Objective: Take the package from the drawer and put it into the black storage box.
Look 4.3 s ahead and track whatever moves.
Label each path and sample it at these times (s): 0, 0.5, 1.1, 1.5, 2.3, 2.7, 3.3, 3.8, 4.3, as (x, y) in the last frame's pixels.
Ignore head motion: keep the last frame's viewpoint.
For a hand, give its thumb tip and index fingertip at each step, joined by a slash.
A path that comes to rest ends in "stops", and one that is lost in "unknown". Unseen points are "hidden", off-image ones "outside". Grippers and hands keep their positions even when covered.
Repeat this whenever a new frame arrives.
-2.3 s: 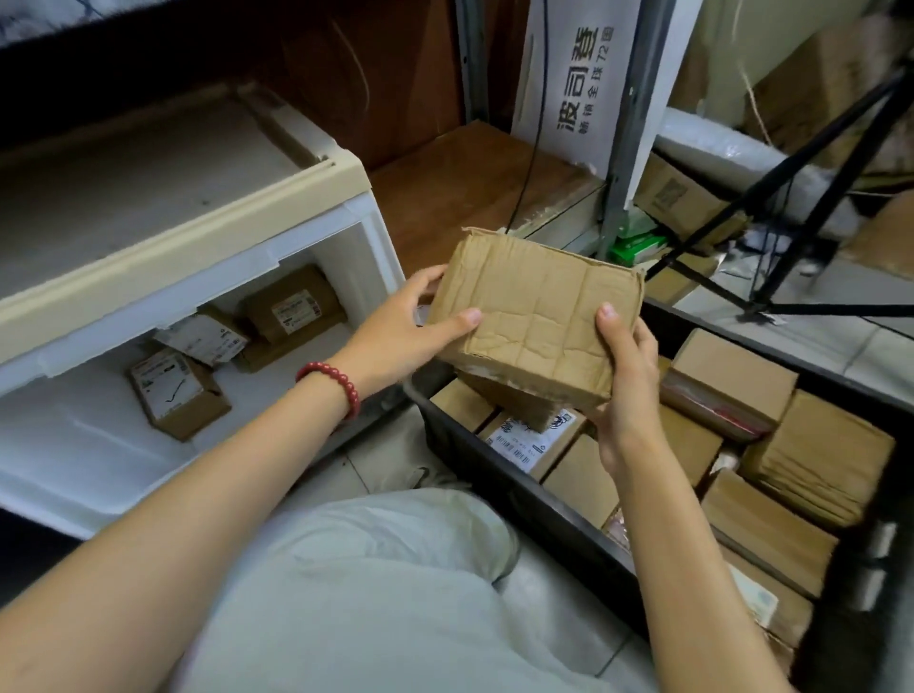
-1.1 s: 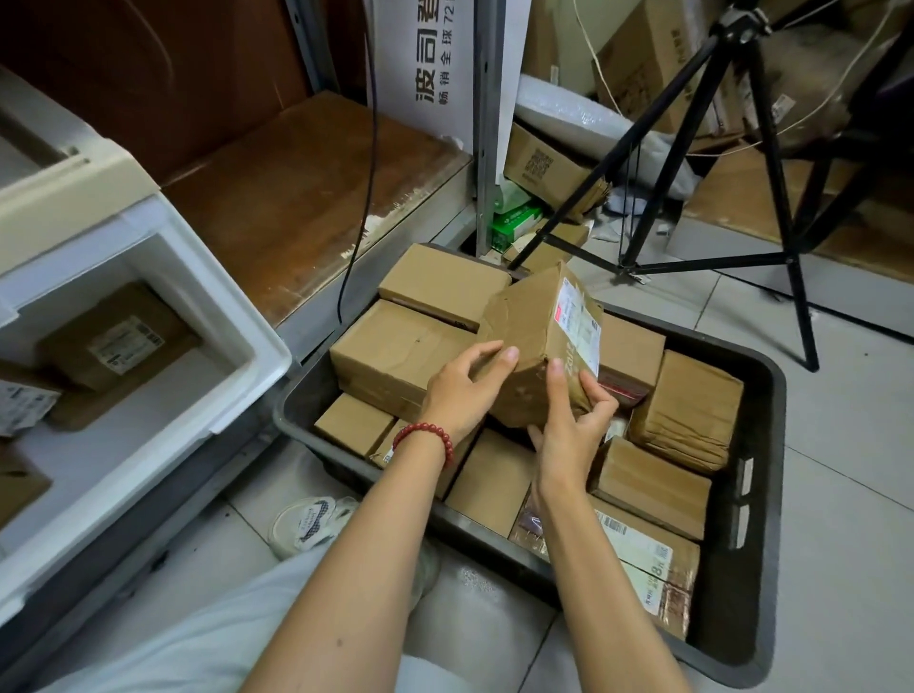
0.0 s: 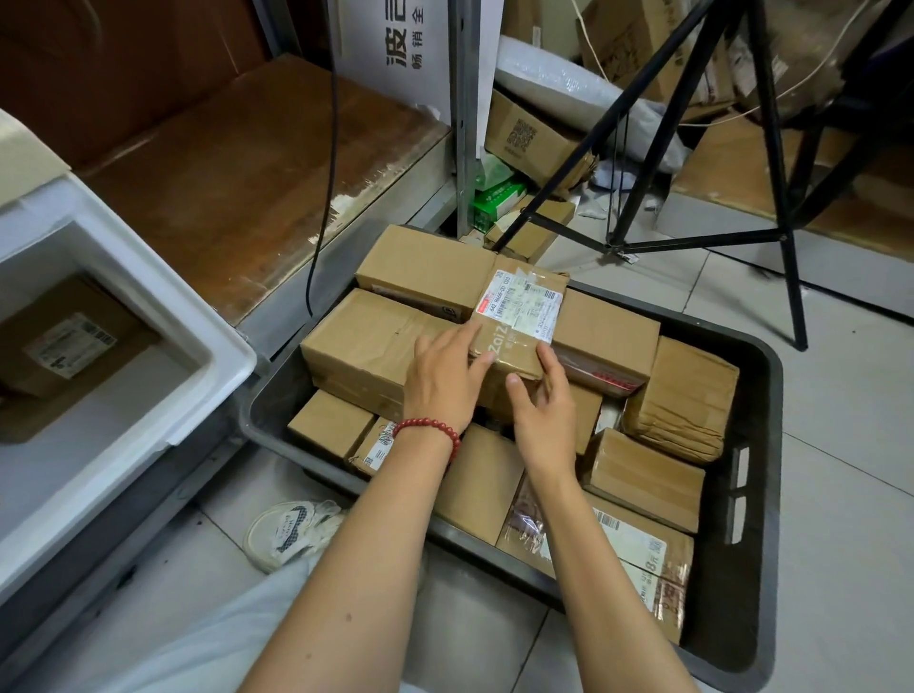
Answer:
creased cardboard box with check-marked label: outside outside outside outside outside outside outside outside (140, 434)
left hand: (490, 345)/(479, 311) (489, 349)/(470, 305) (278, 329)/(234, 285) outside outside outside outside outside (83, 489)/(23, 465)
right hand: (511, 375)/(540, 340) (510, 351)/(527, 321) (316, 322)/(333, 271) outside/(5, 371) outside outside outside outside (135, 497)/(139, 451)

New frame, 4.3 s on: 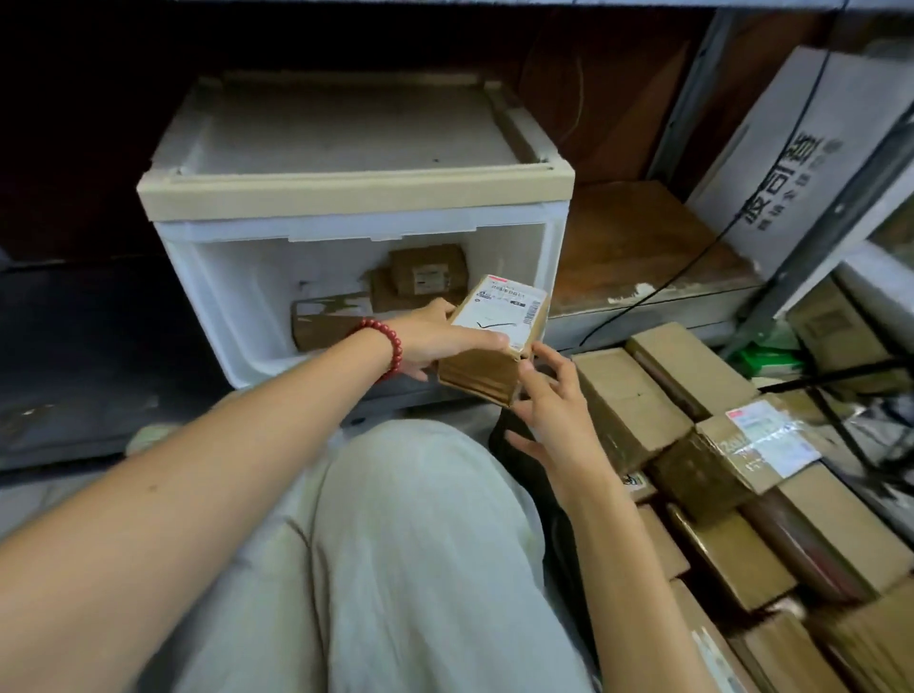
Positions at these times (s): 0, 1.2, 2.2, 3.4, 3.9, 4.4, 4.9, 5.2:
creased cardboard box with check-marked label: (493, 337) (553, 323) (550, 367) (822, 480) (804, 563) (799, 560) (791, 553) (788, 547)
left hand: (507, 336)/(461, 313) (525, 362)/(521, 296) (564, 361)/(532, 286) (800, 438)/(759, 412) (776, 554)/(740, 522) (764, 557)/(778, 523) (743, 575)/(765, 522) (733, 554)/(745, 505)
right hand: (520, 357)/(532, 338) (551, 400)/(583, 339) (566, 379)/(601, 335) (859, 499)/(877, 536) (860, 602)/(867, 642) (771, 565)/(863, 613) (788, 570)/(855, 580) (805, 572)/(858, 572)

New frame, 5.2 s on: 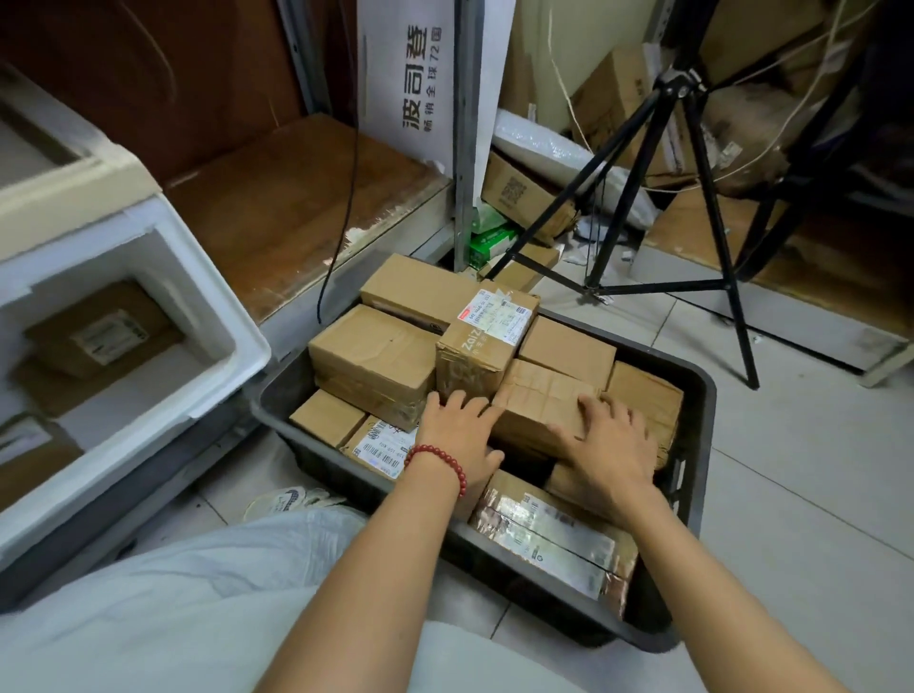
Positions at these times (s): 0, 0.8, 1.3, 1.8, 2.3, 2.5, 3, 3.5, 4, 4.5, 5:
slim cardboard box with torn label: (31, 454) (31, 454) (31, 454) (31, 454) (37, 451) (35, 428) (108, 414) (263, 388) (263, 384) (248, 395) (263, 411)
left hand: (505, 440)/(500, 392) (147, 363)/(121, 327) outside outside outside outside (51, 451)/(7, 447) (183, 385)/(149, 360) (194, 404)/(164, 370) (176, 385)/(153, 382) (192, 382)/(153, 374)
right hand: (553, 417)/(584, 391) (262, 366)/(264, 300) (53, 432)/(39, 371) (30, 443)/(30, 392) (19, 463)/(77, 409) (12, 452)/(69, 385) (82, 432)/(157, 369) (279, 433)/(325, 371) (286, 435)/(331, 363) (299, 409)/(315, 358) (326, 397)/(332, 386)

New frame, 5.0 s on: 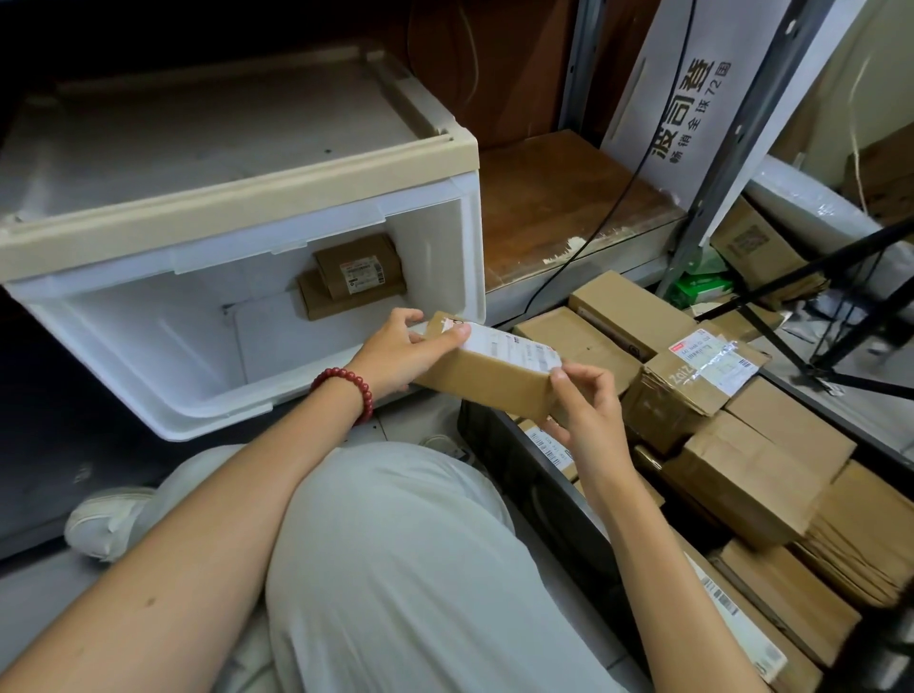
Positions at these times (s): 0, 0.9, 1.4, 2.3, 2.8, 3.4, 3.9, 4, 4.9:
slim cardboard box with torn label: (488, 366) (549, 385) (533, 389) (512, 388) stops
small cardboard mailer box with white labels: (357, 267) (357, 267) (357, 267) (357, 267) (357, 267) (357, 267) (348, 282) (345, 287) (360, 297)
left hand: (464, 321)/(425, 307) (527, 349)/(527, 316) (524, 373)/(523, 337) (450, 361)/(435, 327) (349, 325)/(325, 297) (344, 310)/(313, 282) (339, 315)/(310, 298) (343, 313)/(307, 299) (331, 292)/(300, 299)
right hand: (554, 372)/(559, 365) (589, 407)/(606, 394) (557, 413)/(576, 409) (492, 396)/(514, 364) (376, 320)/(385, 290) (362, 301)/(390, 259) (360, 309)/(389, 269) (345, 314)/(380, 281) (383, 319)/(417, 294)

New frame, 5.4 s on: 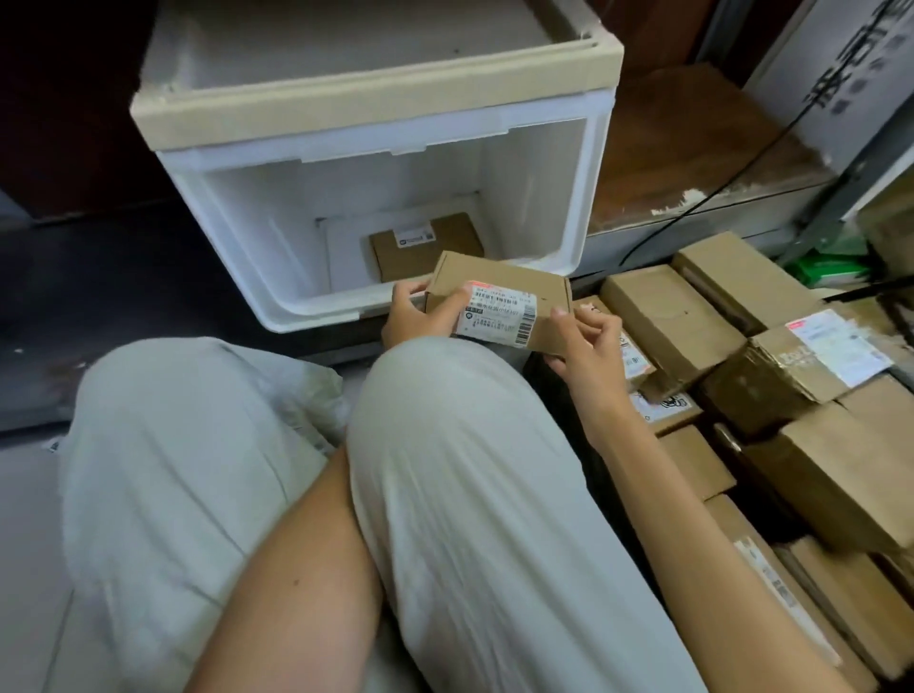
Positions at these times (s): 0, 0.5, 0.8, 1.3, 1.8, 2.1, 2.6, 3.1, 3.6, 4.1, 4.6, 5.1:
small cardboard mailer box with white labels: (500, 303) (536, 277) (520, 261) (510, 264) (521, 283) (550, 276) (715, 260) (744, 418) (707, 464) (695, 462) (691, 465) (684, 453)
left hand: (467, 286)/(438, 281) (505, 288)/(471, 255) (505, 278)/(452, 251) (484, 235)/(448, 252) (504, 289)/(457, 245) (543, 289)/(500, 241) (689, 252)/(666, 186) (734, 419)/(723, 323) (692, 474)/(687, 396) (679, 460)/(681, 395) (693, 442)/(670, 402) (663, 395)/(661, 347)
right hand: (556, 306)/(570, 310) (572, 314)/(600, 292) (552, 311)/(595, 255) (565, 280)/(590, 242) (580, 293)/(597, 285) (611, 294)/(636, 257) (781, 281)/(834, 262) (773, 442)/(827, 445) (710, 488)/(762, 497) (719, 487)/(752, 506) (692, 484)/(728, 511) (697, 452)/(760, 441)

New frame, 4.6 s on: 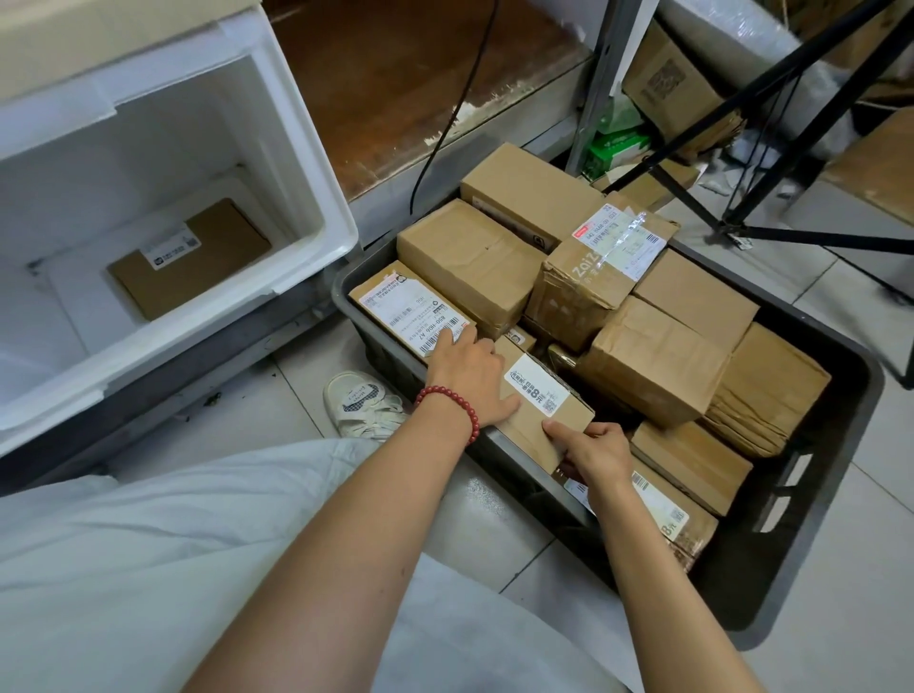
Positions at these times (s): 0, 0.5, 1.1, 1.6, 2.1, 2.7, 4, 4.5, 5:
flat cardboard mailer box with white labels: (188, 257) (188, 257) (188, 257) (188, 257) (183, 256) (144, 261) (167, 341) (196, 348) (269, 315)
left hand: (522, 387)/(496, 350) (473, 358)/(461, 304) (184, 289)/(142, 225) (149, 287)/(85, 259) (172, 270)/(94, 261) (90, 278)/(12, 277) (98, 333)/(8, 329) (108, 344)/(56, 361) (229, 374)/(158, 296)
right hand: (538, 421)/(577, 429) (527, 396)/(580, 360) (257, 267)/(275, 204) (210, 266)/(232, 231) (211, 241)/(247, 238) (211, 244)/(240, 235) (290, 327)/(291, 282) (328, 299)/(306, 307) (327, 317)/(390, 260)

